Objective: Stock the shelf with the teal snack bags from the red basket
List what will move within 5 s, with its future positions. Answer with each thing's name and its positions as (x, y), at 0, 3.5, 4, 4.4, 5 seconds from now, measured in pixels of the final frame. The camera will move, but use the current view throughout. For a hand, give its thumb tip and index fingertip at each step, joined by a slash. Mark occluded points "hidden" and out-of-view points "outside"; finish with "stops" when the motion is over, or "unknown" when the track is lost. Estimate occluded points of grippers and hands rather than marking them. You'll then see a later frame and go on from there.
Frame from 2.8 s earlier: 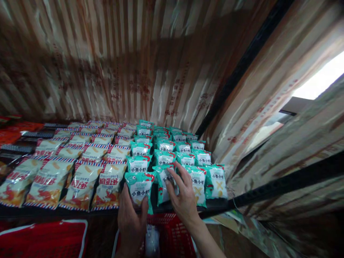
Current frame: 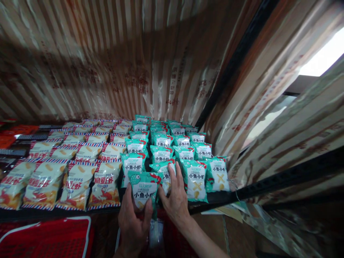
teal snack bag: (144, 191) hidden hidden (160, 192) (159, 193)
right hand: (163, 183)/(171, 166) (158, 121)/(158, 120) (161, 128)/(159, 128) (159, 128)/(157, 126) (162, 131)/(160, 133)

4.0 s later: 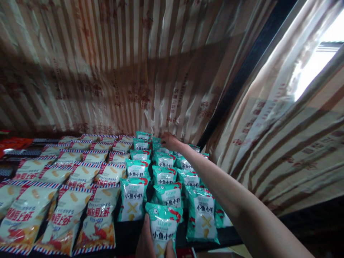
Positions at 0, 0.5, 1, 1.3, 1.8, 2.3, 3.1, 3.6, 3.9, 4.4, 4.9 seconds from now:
teal snack bag: hidden (162, 229) (161, 230) (161, 230) (161, 232) (159, 232) (154, 240) (157, 243) (155, 247) (124, 233) (132, 230)
right hand: (162, 146)/(160, 146) (160, 147)/(158, 145) (163, 151)/(161, 153) (164, 153)/(160, 150) (171, 169)/(167, 168) (167, 173)/(165, 171) (168, 183)/(165, 183) (168, 187)/(163, 184) (182, 204)/(175, 192) outside outside

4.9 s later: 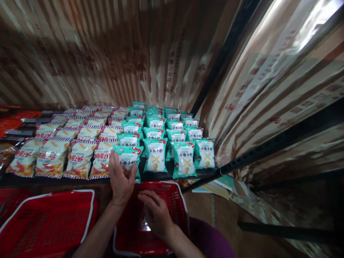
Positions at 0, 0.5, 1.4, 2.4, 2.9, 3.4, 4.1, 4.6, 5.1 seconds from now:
teal snack bag: (128, 162) (130, 163) (130, 165) (129, 164) (129, 165) (129, 163) (129, 164) (128, 164) (125, 168)
left hand: (135, 165)/(116, 153) (137, 167)/(119, 154) (138, 167)/(118, 153) (138, 167)/(118, 154) (138, 168)/(119, 153) (135, 166)/(120, 154) (134, 169)/(117, 156) (129, 175)/(113, 162) (113, 194)/(120, 188)
right hand: (149, 204)/(137, 196) (154, 200)/(147, 191) (181, 170)/(191, 159) (178, 171)/(190, 159) (181, 170)/(189, 158) (175, 171)/(188, 159) (171, 175)/(182, 164) (164, 179)/(168, 169) (145, 206)/(136, 195)

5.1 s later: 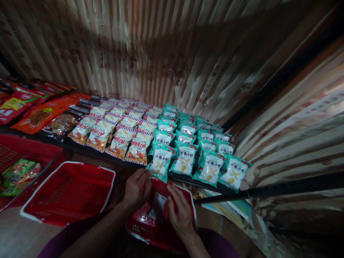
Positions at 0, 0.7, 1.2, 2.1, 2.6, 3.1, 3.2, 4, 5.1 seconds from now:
left hand: (148, 179)/(154, 176) (151, 178)/(158, 170) (153, 172)/(159, 163) (153, 171)/(157, 161) (152, 172)/(155, 159) (152, 173)/(156, 160) (152, 173)/(155, 159) (152, 174)/(153, 160) (162, 165)/(156, 152)
right hand: (172, 199)/(167, 187) (164, 181)/(161, 167) (161, 177)/(161, 164) (162, 178)/(161, 164) (164, 171)/(162, 157) (161, 164)/(157, 152) (161, 165)/(157, 153) (168, 188)/(164, 173) (173, 164)/(173, 154)

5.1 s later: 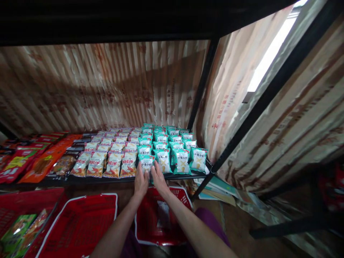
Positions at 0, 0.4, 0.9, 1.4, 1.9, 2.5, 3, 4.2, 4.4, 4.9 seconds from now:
teal snack bag: (146, 165) (145, 161) (145, 165) (145, 163) (147, 165) (147, 165) (147, 164) (151, 170) (151, 172) (150, 168)
left hand: (146, 171)/(141, 163) (146, 167)/(140, 159) (147, 169)/(139, 160) (148, 168)/(138, 161) (148, 168)/(139, 161) (150, 171)/(139, 163) (148, 173)/(138, 165) (148, 174)/(146, 168) (150, 178)/(147, 170) (150, 172)/(147, 168)
right hand: (153, 167)/(154, 161) (151, 165)/(152, 157) (150, 168)/(153, 159) (152, 164)/(150, 155) (150, 153)/(149, 154) (150, 153)/(149, 155) (150, 152)/(149, 153) (145, 155)/(145, 157) (143, 161)/(143, 160) (142, 153)/(141, 155)

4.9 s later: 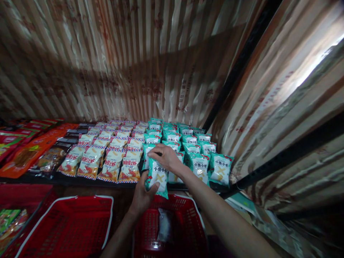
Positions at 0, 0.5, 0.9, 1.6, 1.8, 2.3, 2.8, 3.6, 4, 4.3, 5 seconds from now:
teal snack bag: (158, 176) (160, 171) (160, 174) (153, 167) (154, 167) (163, 159) (156, 162) (154, 161) (154, 165) stops
left hand: (158, 182)/(154, 173) (158, 180)/(150, 169) (156, 174)/(153, 165) (150, 165)/(149, 164) (151, 167)/(151, 163) (142, 166)/(143, 164) (146, 168)/(145, 164) (146, 170)/(145, 166) (145, 173)/(144, 165) (150, 173)/(146, 163) (153, 173)/(145, 163)
right hand: (149, 154)/(148, 156) (167, 158)/(165, 155) (165, 157)/(164, 157) (160, 167)/(160, 156) (160, 167)/(161, 158) (168, 160)/(176, 149) (161, 165)/(166, 159) (160, 173)/(161, 161) (161, 179)/(159, 166) (162, 181)/(159, 165) (163, 177)/(159, 172)

